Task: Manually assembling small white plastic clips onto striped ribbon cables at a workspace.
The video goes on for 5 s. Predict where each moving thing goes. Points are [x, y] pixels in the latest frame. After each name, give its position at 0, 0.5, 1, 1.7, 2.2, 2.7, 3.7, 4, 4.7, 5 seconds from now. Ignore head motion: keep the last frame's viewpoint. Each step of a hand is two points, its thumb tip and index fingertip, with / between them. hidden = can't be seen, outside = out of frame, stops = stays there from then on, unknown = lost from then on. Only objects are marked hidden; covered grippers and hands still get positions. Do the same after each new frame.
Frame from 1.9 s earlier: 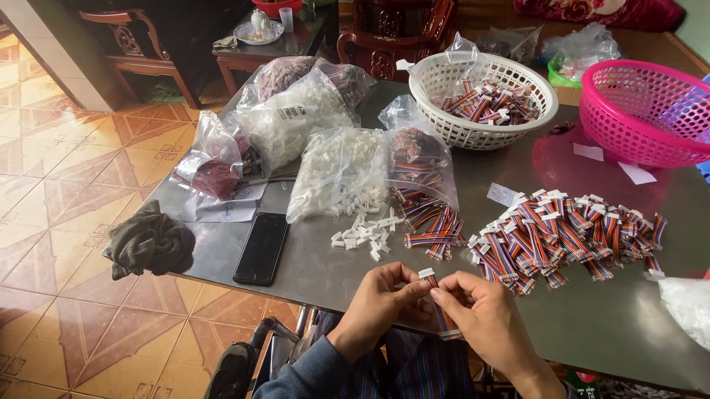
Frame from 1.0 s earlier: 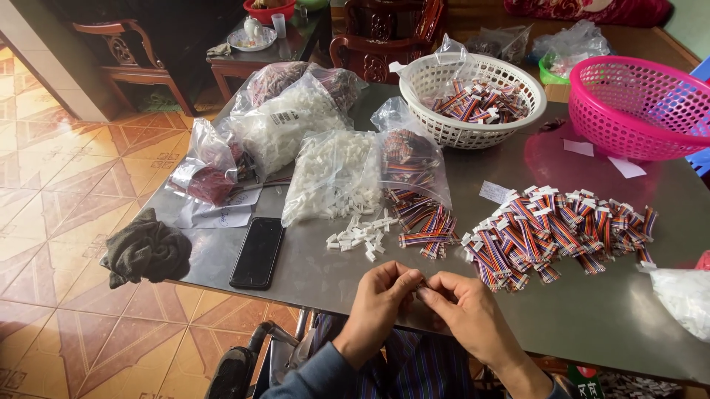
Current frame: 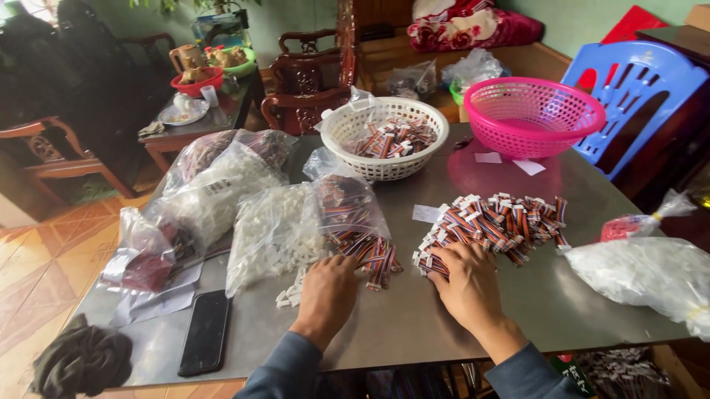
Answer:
striped ribbon cable: hidden [374, 303] [372, 314] [377, 329] [371, 357] [384, 364] [384, 320] [386, 319] [378, 325] [379, 326]
left hand: [348, 274]/[351, 277] [375, 320]/[359, 289] [373, 339]/[350, 289] [376, 355]/[356, 299] [371, 327]/[363, 330] [373, 329]/[366, 336] [328, 312]/[334, 304] [321, 307]/[322, 305] [356, 311]/[363, 305] [357, 313]/[364, 306]
right hand: [433, 274]/[432, 251] [366, 320]/[364, 317] [365, 326]/[364, 329] [373, 318]/[371, 316] [360, 338]/[367, 353] [366, 343]/[377, 357] [377, 317]/[376, 326] [376, 314]/[377, 326] [369, 325]/[368, 329] [370, 324]/[371, 330]

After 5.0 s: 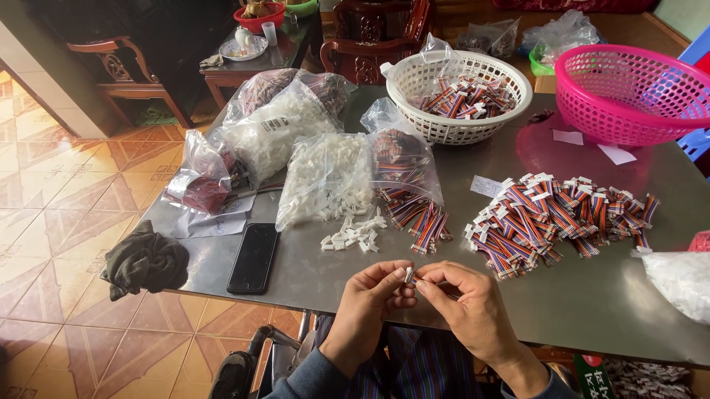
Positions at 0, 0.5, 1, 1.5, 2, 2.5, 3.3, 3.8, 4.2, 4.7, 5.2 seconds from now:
striped ribbon cable: [428, 288] [430, 291] [433, 295] [432, 293] [431, 294] [429, 293] [425, 290] [433, 298] [468, 266] [499, 256] [508, 269]
small white plastic clip: [408, 274] [411, 279] [413, 286] [413, 281] [415, 281] [413, 282] [411, 274] [412, 280] [451, 249] [478, 246] [506, 243]
left hand: [406, 271]/[413, 266] [407, 276]/[416, 271] [409, 285]/[416, 275] [408, 281]/[416, 276] [409, 278]/[415, 274] [408, 280]/[416, 275] [413, 276]/[413, 286] [410, 273]/[404, 289] [424, 261]/[417, 257] [395, 237]/[406, 227] [377, 234]/[390, 211]
right hand: [419, 284]/[418, 290] [419, 286]/[421, 301] [419, 288]/[422, 303] [420, 287]/[418, 300] [418, 290]/[415, 300] [415, 291]/[412, 300] [415, 285]/[414, 297] [414, 286]/[417, 301] [453, 260]/[453, 271] [459, 257]/[467, 244] [421, 269]/[419, 251]

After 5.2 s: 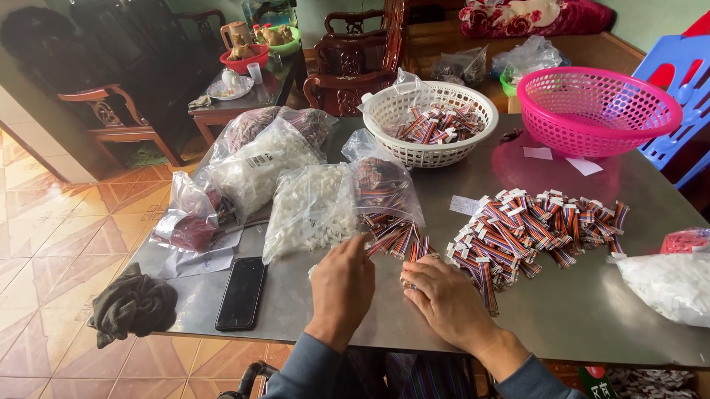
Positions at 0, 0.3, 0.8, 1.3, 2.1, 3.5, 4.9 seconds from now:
striped ribbon cable: [413, 272] [399, 279] [405, 293] [404, 315] [413, 342] [423, 301] [416, 308]
left hand: [360, 259]/[371, 236] [398, 297]/[383, 267] [402, 314]/[388, 278] [395, 315]/[388, 295] [403, 311]/[400, 312] [370, 269]/[371, 268] [392, 290]/[402, 287]
right hand: [406, 290]/[403, 273] [395, 294]/[393, 303] [396, 304]/[393, 306] [395, 305]/[397, 315] [397, 321]/[399, 334] [411, 295]/[410, 306] [403, 303]/[404, 314]

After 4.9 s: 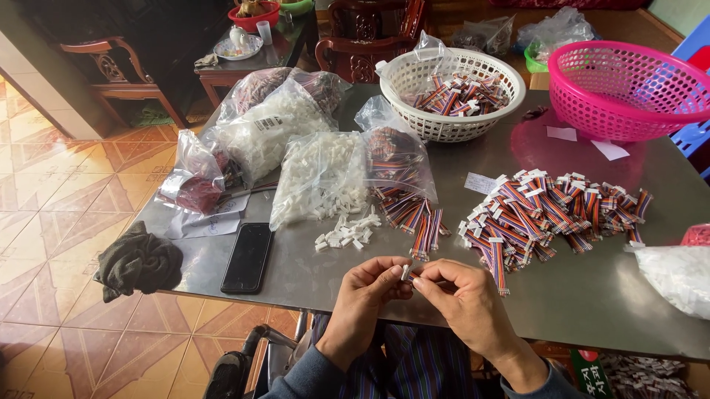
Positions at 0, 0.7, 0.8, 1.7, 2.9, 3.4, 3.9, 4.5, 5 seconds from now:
left hand: [402, 267]/[413, 264] [409, 283]/[414, 272] [411, 283]/[414, 273] [404, 278]/[409, 272] [406, 275]/[413, 270] [405, 276]/[413, 269] stops

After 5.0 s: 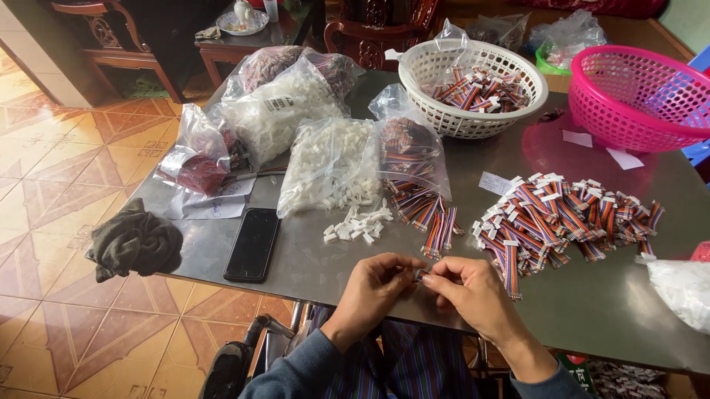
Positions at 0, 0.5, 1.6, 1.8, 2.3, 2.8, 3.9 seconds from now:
left hand: [415, 270]/[425, 268] [411, 269]/[423, 263] [409, 265]/[418, 262] [414, 259]/[414, 274] [409, 255]/[405, 273] [412, 262]/[404, 279] [416, 259]/[406, 277]
right hand: [424, 279]/[429, 291] [422, 284]/[429, 293] [420, 277]/[423, 282] [419, 274]/[410, 283] [417, 270]/[408, 280] [415, 276]/[414, 289] [415, 274]/[420, 295]

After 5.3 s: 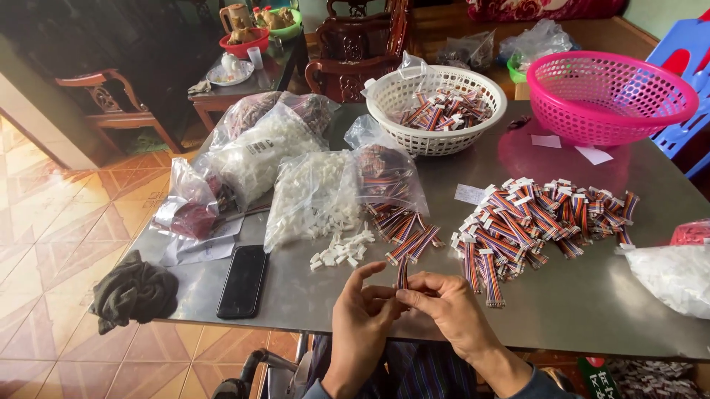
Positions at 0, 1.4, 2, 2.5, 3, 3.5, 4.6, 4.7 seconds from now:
striped ribbon cable: [402, 279] [408, 321] [416, 332] [406, 304] [424, 290] [422, 294] stops
left hand: [404, 297]/[387, 267] [403, 291]/[401, 296] [409, 300]/[400, 307] [392, 288]/[391, 295] [351, 263]/[355, 261] [391, 290]/[393, 288] [396, 282]/[404, 278] [397, 282]/[406, 279]
right hand: [396, 297]/[394, 301] [398, 300]/[402, 313] [400, 307]/[417, 322] [393, 304]/[392, 309] [416, 288]/[415, 298] [411, 287]/[412, 303] [409, 293]/[409, 300] [408, 293]/[408, 299]

